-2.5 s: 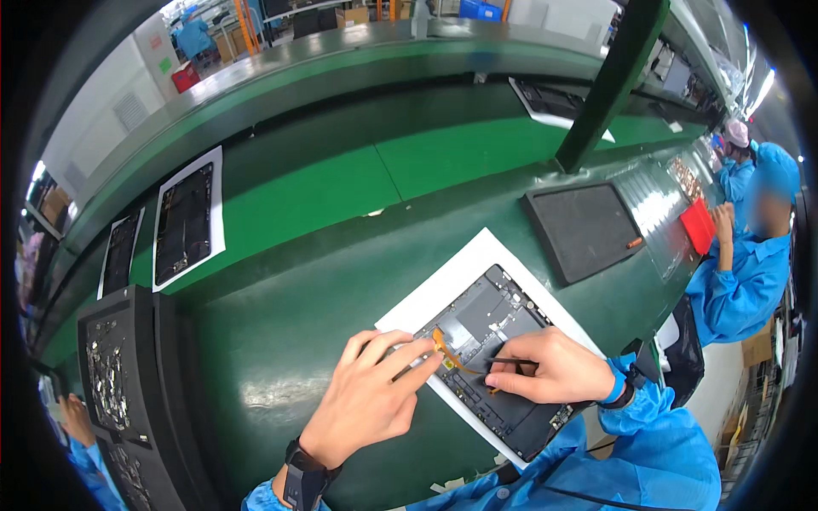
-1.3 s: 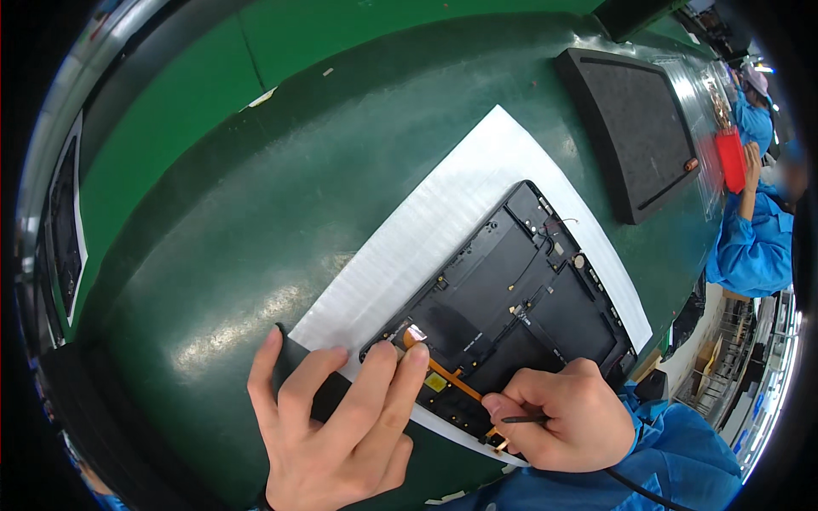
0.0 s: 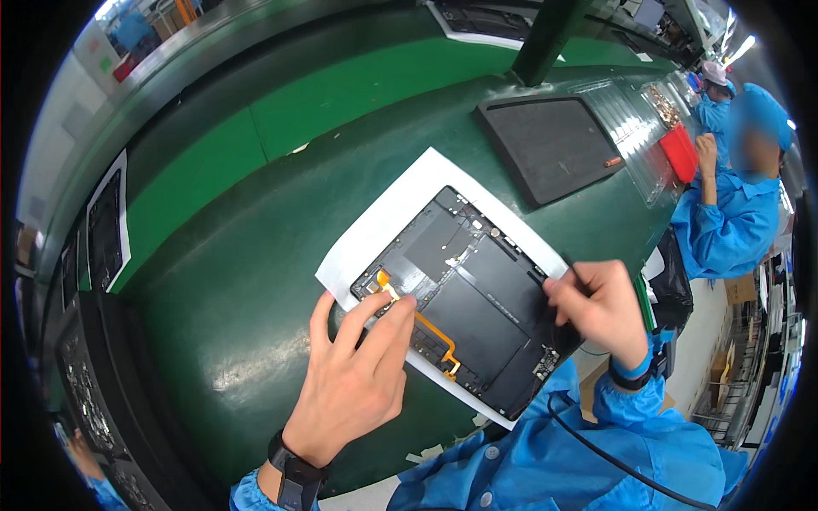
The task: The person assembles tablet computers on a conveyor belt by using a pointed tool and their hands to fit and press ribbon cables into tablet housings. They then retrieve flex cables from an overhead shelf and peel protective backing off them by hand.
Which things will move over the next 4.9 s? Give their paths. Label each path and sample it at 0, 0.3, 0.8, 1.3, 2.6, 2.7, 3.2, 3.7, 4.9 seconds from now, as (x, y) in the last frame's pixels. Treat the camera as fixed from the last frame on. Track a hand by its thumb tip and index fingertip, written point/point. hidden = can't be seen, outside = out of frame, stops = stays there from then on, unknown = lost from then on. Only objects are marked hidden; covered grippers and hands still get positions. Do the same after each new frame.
orange flex ribbon cable: (428, 326) (411, 321) (420, 316) (427, 319) (410, 310) (412, 311) (421, 317) (416, 319) (413, 316)
black pointed stick tool: (575, 276) (620, 186) (597, 137) (479, 337) (606, 105) (596, 183) (499, 304) (498, 326) (496, 316)
small orange cylinder: (613, 162) (613, 162) (562, 239) (453, 360) (579, 112) (596, 166) stops
left hand: (390, 358)/(409, 321) (385, 369)/(421, 341) (405, 379)/(441, 357) (391, 361)/(417, 343) (423, 384)/(441, 366) (428, 386)/(443, 366) (416, 369)/(423, 358) (415, 370)/(419, 359) (364, 321)/(359, 351)
right hand: (551, 284)/(559, 307) (610, 192)/(621, 208) (590, 148)/(607, 153) (461, 352)/(461, 340) (589, 111)/(583, 118) (603, 139)/(572, 157) (474, 315)/(482, 308) (461, 345)/(466, 344) (464, 339)/(475, 334)

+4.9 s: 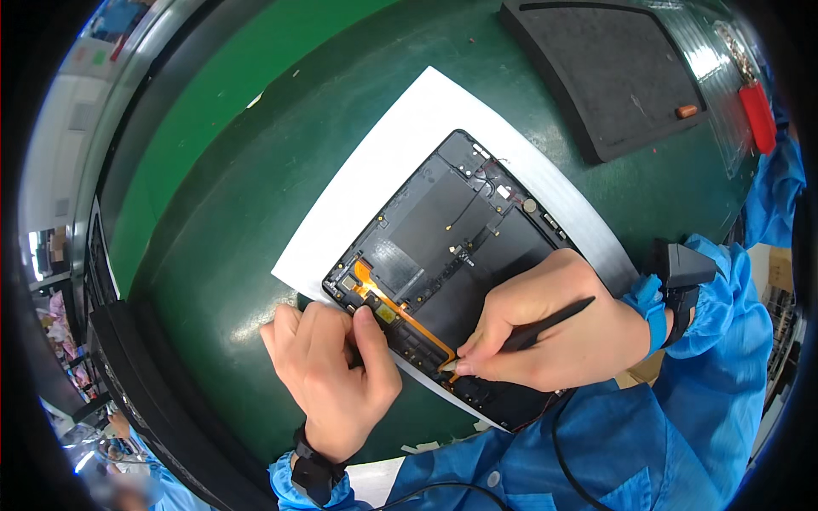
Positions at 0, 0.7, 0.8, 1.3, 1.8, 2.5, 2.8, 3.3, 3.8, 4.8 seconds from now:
black tablet housing on white foam sheet: (460, 275) (423, 304) (318, 222) (173, 134) (150, 140) stops
black tablet housing on white foam sheet: outside outside outside outside outside outside outside (463, 202) (512, 257) (512, 257)
orange flex ribbon cable: (412, 323) (324, 302) (236, 209) hidden hidden hidden hidden hidden hidden hidden
orange flex ribbon cable: hidden hidden hidden hidden hidden (741, 77) (741, 77) (719, 82) (725, 59) hidden
black pointed stick tool: (524, 332) (511, 138) (512, 116) (440, 197) (431, 176) (432, 112) outside outside outside outside
left hand: (358, 313)/(351, 354) (275, 286)/(280, 290) (197, 185)/(173, 170) (134, 126)/(129, 122) outside/(216, 21) (237, 16)/(231, 17) (200, 89)/(196, 87) (373, 365)/(385, 368) (494, 451)/(513, 448) (282, 186)/(268, 221)
right hand: (475, 360)/(491, 356) (452, 161)/(467, 167) (453, 152)/(467, 157) (419, 232)/(431, 234) (408, 214)/(435, 224) (430, 120)/(454, 188) outside (655, 23)/(656, 24) (690, 11)/(692, 15) outside

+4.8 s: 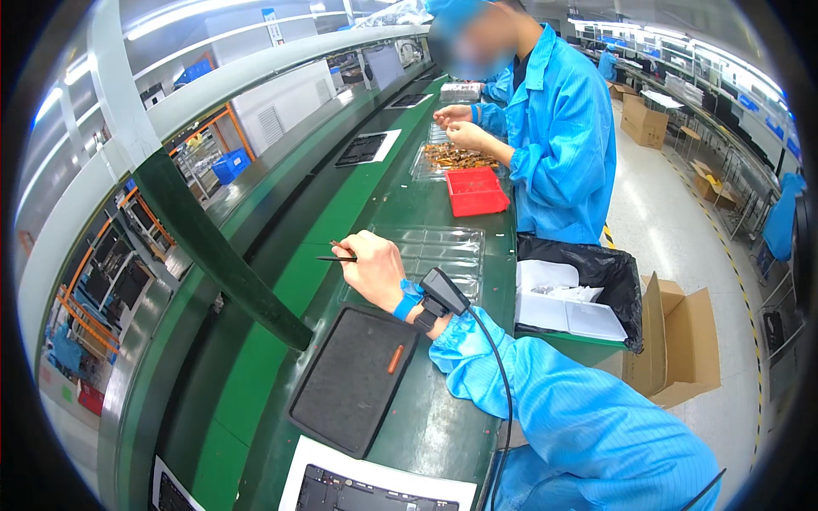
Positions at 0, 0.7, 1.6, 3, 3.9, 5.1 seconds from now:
orange flex ribbon cable: (336, 244) (337, 247) (338, 247) (342, 248) hidden outside
black pointed stick tool: (340, 258) (342, 259) (341, 261) (343, 261) hidden outside
left hand: outside outside outside outside (308, 505)/(297, 501) outside

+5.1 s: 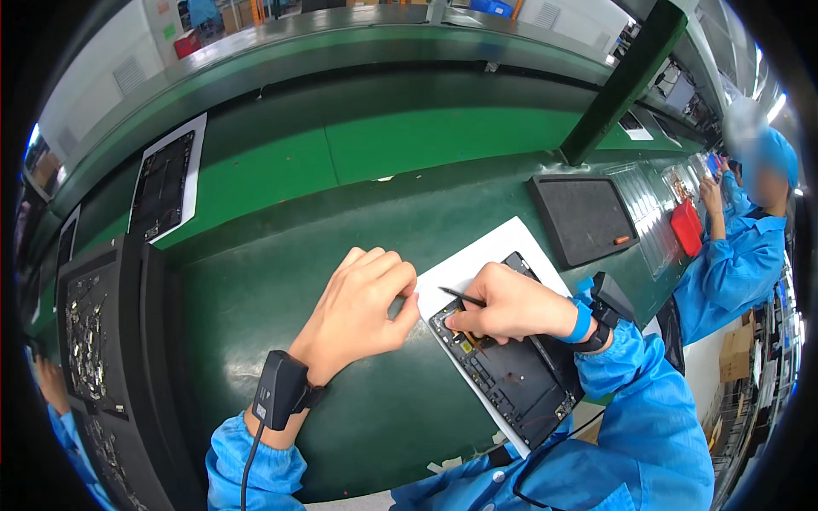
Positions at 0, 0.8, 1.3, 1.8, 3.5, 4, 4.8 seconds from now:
orange flex ribbon cable: (470, 337) (482, 351) (476, 359) (476, 357) (476, 351) (469, 347) (484, 359)
black pointed stick tool: (465, 298) (523, 355) (514, 376) (519, 376) (629, 223) (627, 208) (518, 388)
small orange cylinder: (621, 240) (621, 240) (621, 240) (621, 240) (615, 240) (617, 213) (495, 391)
left hand: (409, 296)/(401, 296) (427, 374)/(446, 343) (417, 360)/(452, 336) (416, 360)/(451, 337) (470, 398)/(490, 387) (470, 406)/(492, 397) (462, 384)/(474, 362)
right hand: (451, 320)/(482, 334) (504, 369)/(515, 379) (495, 380)/(506, 397) (499, 382)/(506, 394) (619, 239)/(623, 238) (616, 210)/(627, 217) (521, 393)/(501, 383)

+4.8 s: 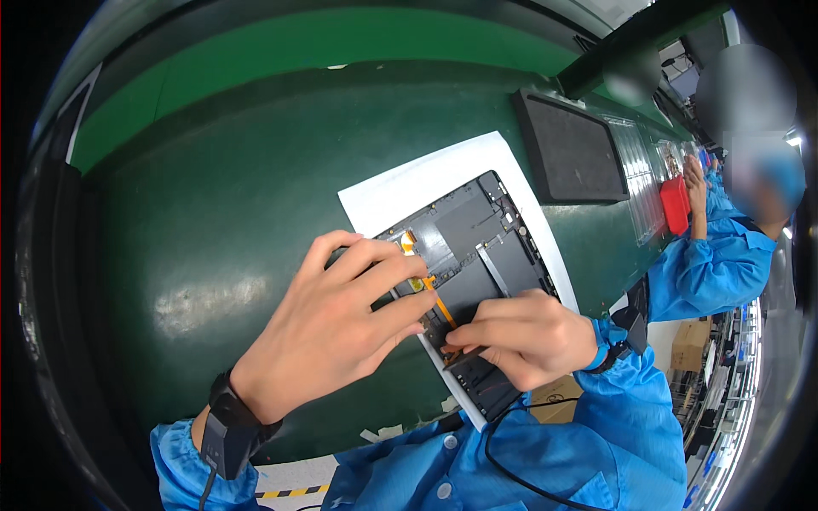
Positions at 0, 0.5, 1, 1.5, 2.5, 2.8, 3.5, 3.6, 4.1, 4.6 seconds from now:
orange flex ribbon cable: (440, 304) (408, 298) (401, 286) (433, 308) (437, 309) (436, 307) (435, 308) (435, 308) (435, 307) (422, 312)
black pointed stick tool: (479, 347) (543, 257) (582, 185) (604, 136) (517, 307) (513, 315) (519, 366) (522, 398) (515, 308) (573, 284)
small orange cylinder: (450, 347) hidden hidden hidden (614, 194) stops
left hand: (409, 334)/(427, 306) (383, 324)/(407, 297) (383, 326)/(402, 299) (396, 328)/(415, 303) (407, 337)/(424, 309) (407, 338)/(423, 308) (404, 339)/(423, 307) (403, 337)/(420, 307) (404, 337)/(423, 308) (391, 342)/(407, 320)
right hand: (482, 353)/(459, 339) (419, 395)/(419, 381) (414, 389)/(418, 364) (603, 135)/(592, 134) (496, 318)/(511, 295) (488, 324)/(508, 311) (493, 363)/(483, 357) (499, 382)/(479, 382) (485, 321)/(495, 314) (558, 279)/(569, 277)

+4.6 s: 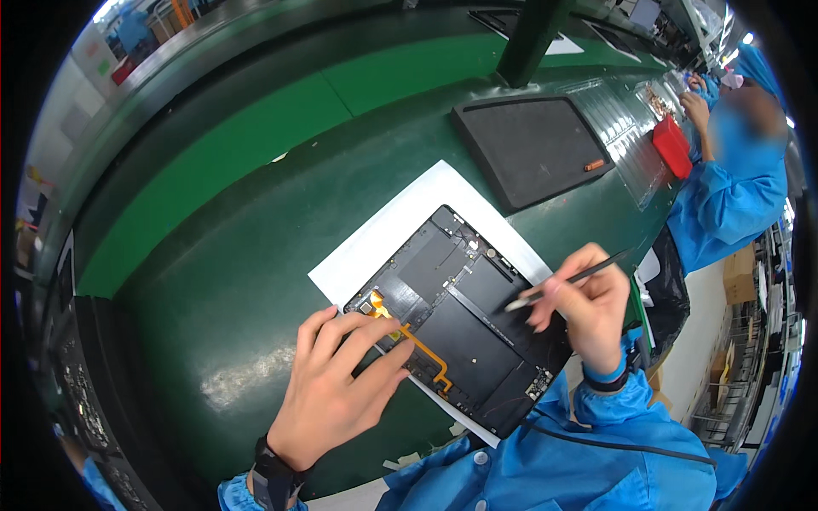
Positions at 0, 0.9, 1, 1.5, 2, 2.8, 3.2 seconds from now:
black tablet housing on white foam sheet: (458, 319) (476, 314) (480, 312) (451, 284) (237, 136) (213, 126) (184, 123)
orange flex ribbon cable: (419, 346) (430, 321) (434, 315) (398, 262) (201, 137) (182, 125) hidden
black pointed stick tool: (565, 281) (554, 255) (554, 253) (554, 253) (543, 256) (531, 267) (285, 405)
left hand: (398, 378)/(404, 356) (455, 372)/(442, 380) (447, 370)/(433, 371) (365, 266)/(333, 224) (175, 137)/(170, 141) (169, 135)/(162, 134) (326, 94)/(316, 113)
right hand: (547, 281)/(559, 275) (545, 263)/(538, 267) (544, 259)/(540, 267) (545, 259)/(530, 261) (533, 271)/(521, 275) (536, 276)/(529, 283) (334, 386)/(311, 376)

